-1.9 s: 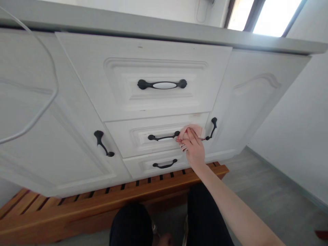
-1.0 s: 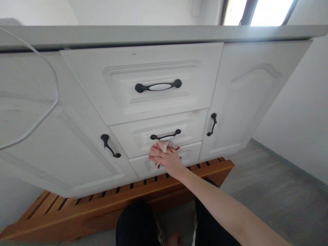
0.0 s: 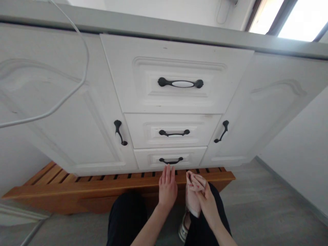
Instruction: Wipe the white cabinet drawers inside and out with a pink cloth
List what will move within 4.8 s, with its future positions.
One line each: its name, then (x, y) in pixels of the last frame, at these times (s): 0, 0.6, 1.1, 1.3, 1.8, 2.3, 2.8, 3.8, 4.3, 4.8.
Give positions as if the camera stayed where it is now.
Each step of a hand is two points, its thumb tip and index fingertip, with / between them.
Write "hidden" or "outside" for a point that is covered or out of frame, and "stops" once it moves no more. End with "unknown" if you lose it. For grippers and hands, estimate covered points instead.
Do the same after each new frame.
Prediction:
pink cloth: (194, 193) (191, 213) (216, 223) (218, 209) (185, 182) (156, 175) (138, 170) (153, 153) (187, 152) (186, 162)
white drawer with black handle: (170, 159) (173, 157) (173, 168) (169, 172) (163, 185) (164, 183) (167, 187) (163, 182) (166, 180) (167, 182)
left hand: (173, 181)/(174, 167) (174, 170)/(176, 162) (178, 198)/(181, 188) (180, 204)/(182, 199) (186, 239)/(186, 222) (182, 239)/(186, 224) (184, 239)/(188, 232) (181, 235)/(187, 228) (181, 235)/(187, 225) (177, 235)/(185, 224)
right hand: (196, 187)/(196, 176) (194, 202)/(192, 200) (217, 213)/(206, 205) (213, 187)/(208, 185) (180, 169)/(176, 170) unknown

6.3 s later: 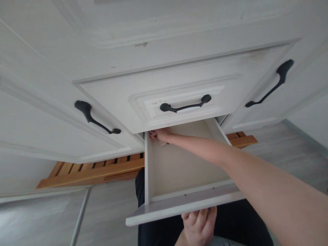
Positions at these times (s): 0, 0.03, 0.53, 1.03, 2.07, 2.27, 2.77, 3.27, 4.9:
pink cloth: (158, 138) (157, 138) (162, 187) (169, 166) (180, 133) (187, 169) (187, 128) (205, 159) (183, 196)
right hand: (153, 136)/(154, 140) (155, 138)/(155, 141) (166, 191)/(166, 189) unknown

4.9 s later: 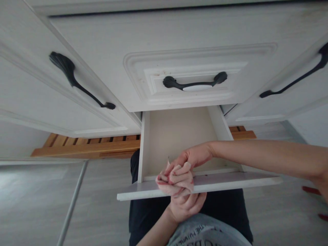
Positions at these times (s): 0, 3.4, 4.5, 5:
pink cloth: (176, 179) (182, 175) (261, 176) (212, 147)
white drawer with black handle: (187, 156) (181, 154) (185, 152) (185, 137)
left hand: (200, 195)/(204, 195) (197, 192)/(202, 192) (197, 189)/(204, 184) (194, 166)/(198, 159)
right hand: (181, 179)/(171, 183) (183, 194)/(183, 174) (278, 193)/(287, 168) (212, 158)/(216, 141)

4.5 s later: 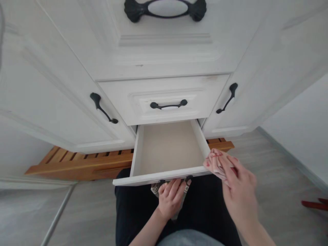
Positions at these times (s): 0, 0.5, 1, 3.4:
pink cloth: (216, 164) (185, 147) (140, 148) (146, 131)
white drawer with black handle: (170, 157) (170, 145) hidden (170, 132)
left hand: (180, 190)/(185, 184) (178, 169)/(180, 162) unknown
right hand: (228, 176)/(226, 154) (187, 157)/(186, 142) (144, 159)/(135, 148) (155, 136)/(146, 135)

